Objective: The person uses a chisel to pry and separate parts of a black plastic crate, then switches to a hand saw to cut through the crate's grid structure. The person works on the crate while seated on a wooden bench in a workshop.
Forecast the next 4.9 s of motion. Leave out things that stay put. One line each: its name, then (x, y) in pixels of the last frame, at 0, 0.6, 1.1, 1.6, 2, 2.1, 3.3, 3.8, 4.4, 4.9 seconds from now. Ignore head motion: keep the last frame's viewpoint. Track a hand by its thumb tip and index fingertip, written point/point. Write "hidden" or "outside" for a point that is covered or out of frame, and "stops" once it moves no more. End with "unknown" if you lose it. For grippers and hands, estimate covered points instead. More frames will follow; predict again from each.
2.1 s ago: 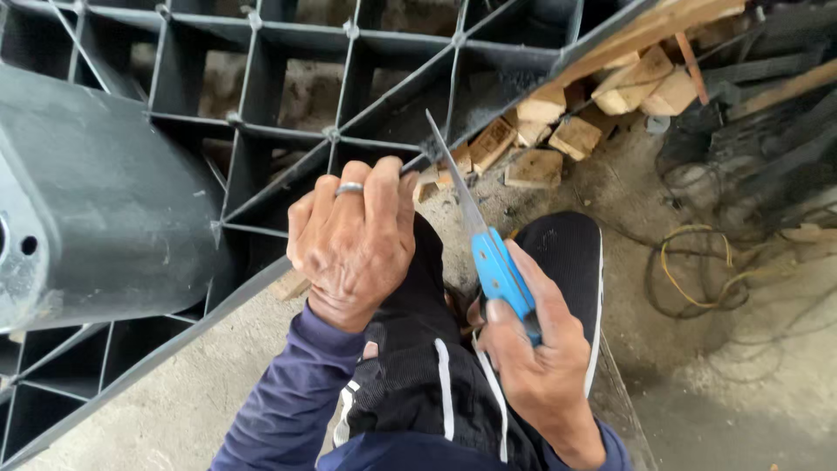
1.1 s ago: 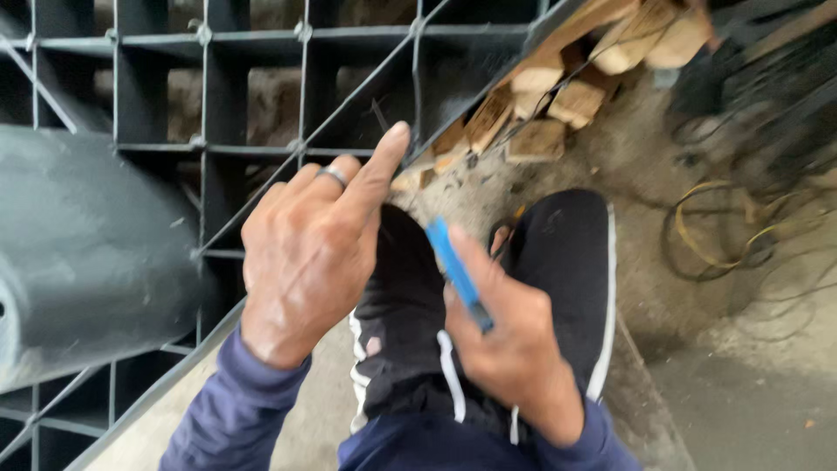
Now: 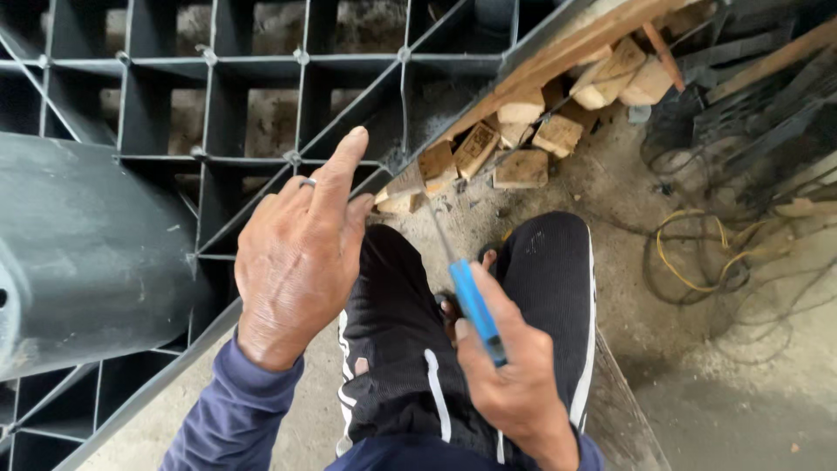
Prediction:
blue-handled hand saw: (464, 277) (441, 266) (426, 239) (431, 274) (431, 254) (424, 244) (489, 263) (474, 238) (464, 260) (505, 279)
black plastic grid crate: (199, 190) (203, 199) (194, 192) (186, 207) (188, 205) (180, 199) (200, 196) (207, 196) (204, 211) (246, 210)
left hand: (359, 204)/(346, 129) (362, 206)/(371, 140) (350, 211)/(368, 141) (345, 205)/(369, 131) (346, 209)/(370, 140) (344, 215)/(367, 145) (374, 198)/(352, 197) (372, 201)/(356, 209) (358, 208)/(352, 212) (383, 220)/(361, 226)
right hand: (461, 317)/(473, 261) (448, 312)/(452, 251) (447, 313)/(451, 253) (441, 297)/(438, 240) (436, 297)/(434, 240) (439, 296)/(440, 239) (521, 315)/(504, 255) (501, 270)/(489, 216) (471, 262)/(461, 215) (525, 310)/(514, 261)

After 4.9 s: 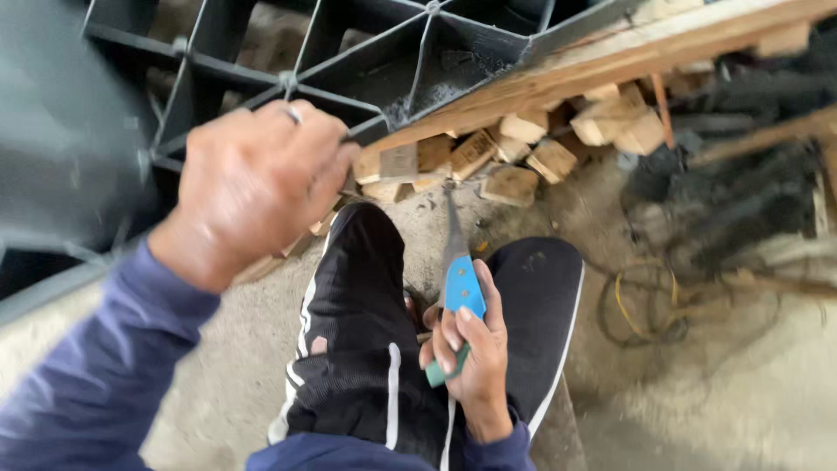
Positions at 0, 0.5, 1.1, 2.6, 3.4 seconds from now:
blue-handled hand saw: (460, 279) (503, 267) (506, 266) (521, 262) (466, 200)
black plastic grid crate: (190, 79) (231, 192) (255, 162) (271, 135) (333, 134)
left hand: (343, 156)/(316, 153) (291, 200)/(272, 199) (304, 192)/(256, 154) (380, 194)/(357, 193) (360, 133)/(334, 103)
right hand: (467, 315)/(478, 265) (511, 296)/(510, 248) (512, 293)/(509, 261) (537, 292)/(526, 280) (520, 237)/(468, 197)

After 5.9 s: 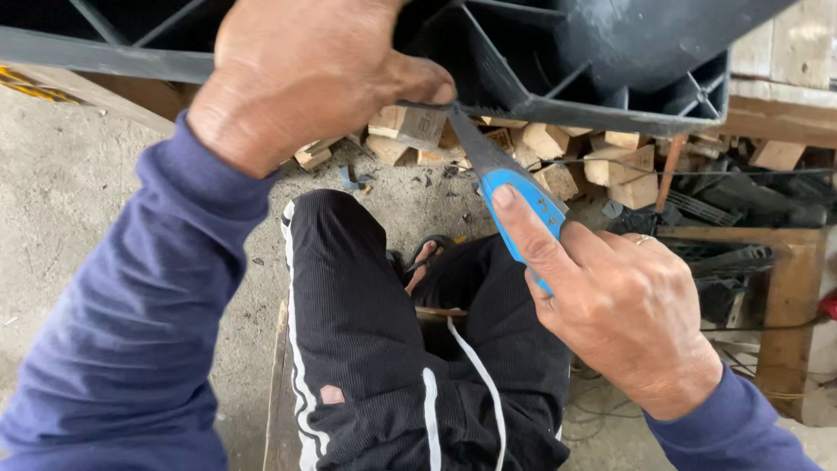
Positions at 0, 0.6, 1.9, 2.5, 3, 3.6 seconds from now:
blue-handled hand saw: (517, 196) (528, 203) (536, 199) (541, 200) (568, 246) (576, 241)
black plastic grid crate: (418, 39) (410, 40) (424, 17) (423, 40) (416, 47) (409, 31)
left hand: (458, 111)/(451, 7) (453, 137)/(461, 14) (468, 129)/outside (479, 133)/outside (482, 143)/(455, 8) (463, 147)/outside
right hand: (551, 285)/(515, 215) (568, 265)/(519, 208) (567, 262)/(528, 185) (569, 268)/(537, 196) (585, 267)/(532, 196) (609, 275)/(560, 211)

